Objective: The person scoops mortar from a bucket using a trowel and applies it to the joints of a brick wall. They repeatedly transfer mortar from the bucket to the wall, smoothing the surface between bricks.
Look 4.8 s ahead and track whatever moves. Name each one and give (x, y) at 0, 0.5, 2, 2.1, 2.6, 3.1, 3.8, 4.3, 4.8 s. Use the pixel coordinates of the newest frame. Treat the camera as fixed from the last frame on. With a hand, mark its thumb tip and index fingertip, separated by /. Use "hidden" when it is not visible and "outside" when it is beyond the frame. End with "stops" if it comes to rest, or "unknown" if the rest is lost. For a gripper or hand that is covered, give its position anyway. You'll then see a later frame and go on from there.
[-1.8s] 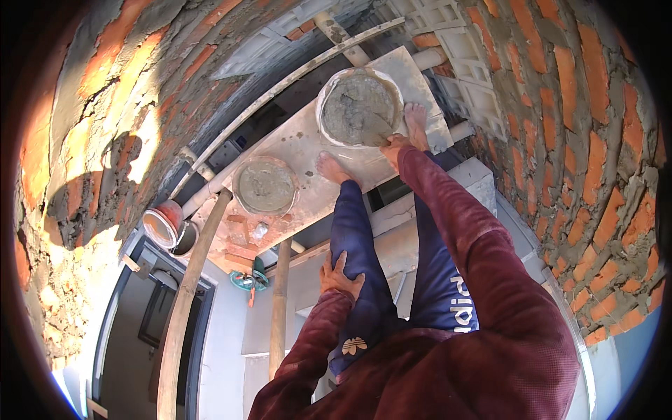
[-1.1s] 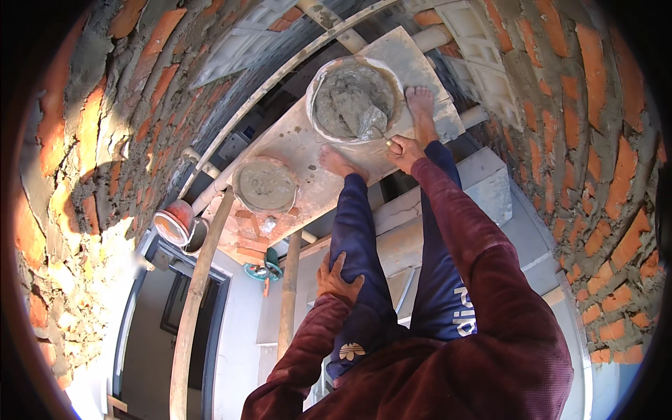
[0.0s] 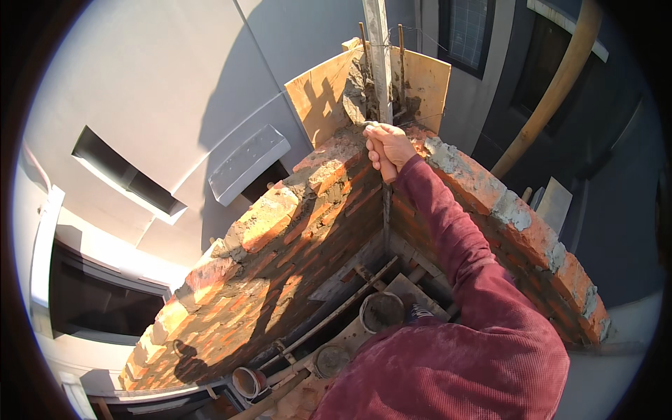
steel trowel with wooden handle: (359, 115) (353, 118) (490, 85) (463, 87) (457, 40) (464, 25) (461, 55) (445, 88) (447, 86)
left hand: (343, 367)/(336, 361) (339, 342)/(337, 337) (277, 166)/(269, 160) (288, 135)/(268, 131) (283, 105)/(275, 108) (293, 100)/(286, 98) (293, 101)/(283, 101) (281, 108)/(271, 108) (280, 109)/(270, 110)
right hand: (370, 128)/(367, 136) (359, 117)/(352, 123) (507, 118)/(505, 115) (484, 104)/(481, 101) (481, 71)/(477, 62) (470, 57)/(473, 59) (477, 74)/(480, 77) (445, 94)/(442, 91) (456, 93)/(451, 93)

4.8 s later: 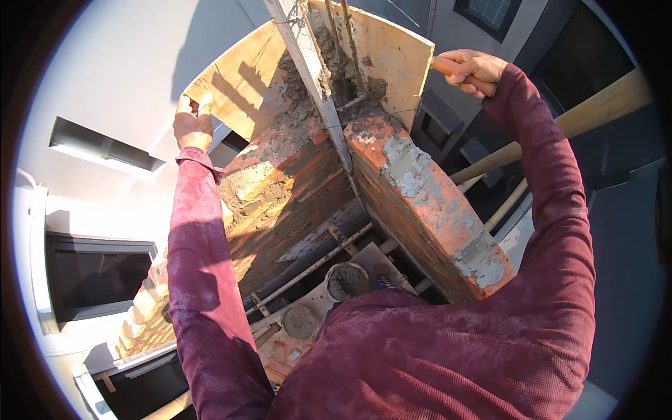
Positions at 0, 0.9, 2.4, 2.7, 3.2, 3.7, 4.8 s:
steel trowel with wooden handle: (441, 65) hidden hidden (447, 80) (432, 80) (418, 80) (394, 65)
left hand: (209, 96)/(200, 97) (201, 103)/(195, 102) (204, 87)/(194, 91) (209, 93)/(203, 90) (205, 101)/(200, 101) (187, 112)/(181, 110) (187, 120)/(189, 115)
right hand: (451, 78)/(446, 75) (414, 124)/(412, 118) (426, 127)/(433, 121) (457, 101)/(455, 94) (428, 126)/(419, 115) (415, 116)/(416, 110) (423, 116)/(420, 109)

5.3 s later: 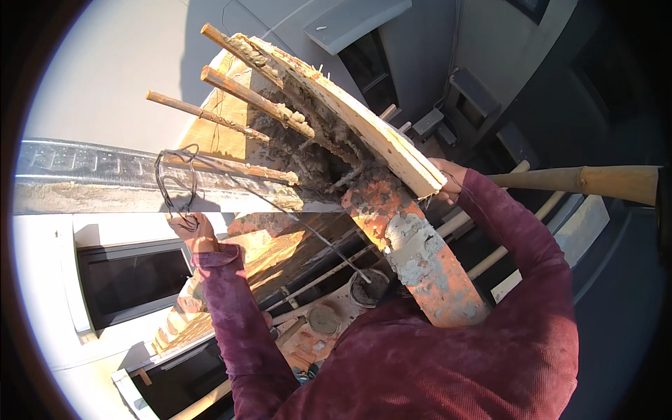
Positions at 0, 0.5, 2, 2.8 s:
steel trowel with wooden handle: (431, 98) (450, 110) hidden hidden
left hand: (187, 201)/(185, 201) (189, 196)/(185, 196) (190, 178)/(185, 175) (193, 179)/(194, 175)
right hand: (429, 189)/(424, 175) (433, 150)/(438, 143) (427, 151)/(421, 146) (437, 169)/(443, 174)

